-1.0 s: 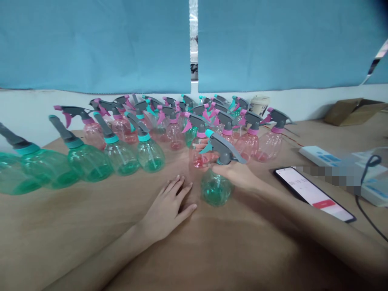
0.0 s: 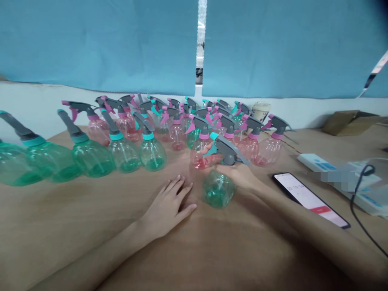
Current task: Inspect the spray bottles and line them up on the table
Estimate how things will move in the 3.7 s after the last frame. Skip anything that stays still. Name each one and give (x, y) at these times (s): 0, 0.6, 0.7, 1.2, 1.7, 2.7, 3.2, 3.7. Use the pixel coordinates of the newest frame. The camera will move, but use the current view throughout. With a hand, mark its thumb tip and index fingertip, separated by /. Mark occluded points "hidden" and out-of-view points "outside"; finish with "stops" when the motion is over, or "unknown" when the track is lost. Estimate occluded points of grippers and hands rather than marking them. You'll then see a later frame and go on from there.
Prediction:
green spray bottle with teal trigger: hidden (221, 180) (222, 179) (222, 177) (195, 170) (179, 150) stops
left hand: (195, 207)/(191, 186) (196, 207)/(191, 186) (195, 207)/(191, 186) (195, 206)/(191, 185) (172, 211)/(173, 192) (164, 214)/(167, 195) (163, 212)/(167, 195) (158, 210)/(164, 200)

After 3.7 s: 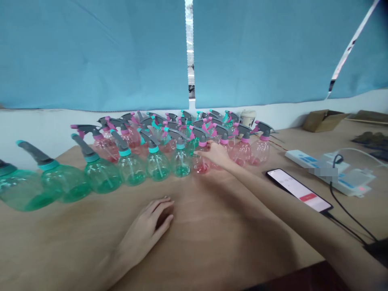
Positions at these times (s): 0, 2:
pink spray bottle with pink trigger: (202, 154) (227, 178)
left hand: (171, 215)/(174, 207) (208, 212)/(202, 190)
right hand: (196, 152)/(206, 145) (216, 166)/(208, 157)

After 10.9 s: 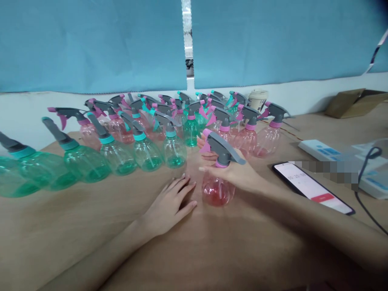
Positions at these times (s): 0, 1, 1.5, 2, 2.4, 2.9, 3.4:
right hand: (201, 169)/(197, 148) (205, 169)/(210, 171) (209, 167)/(210, 169) unknown

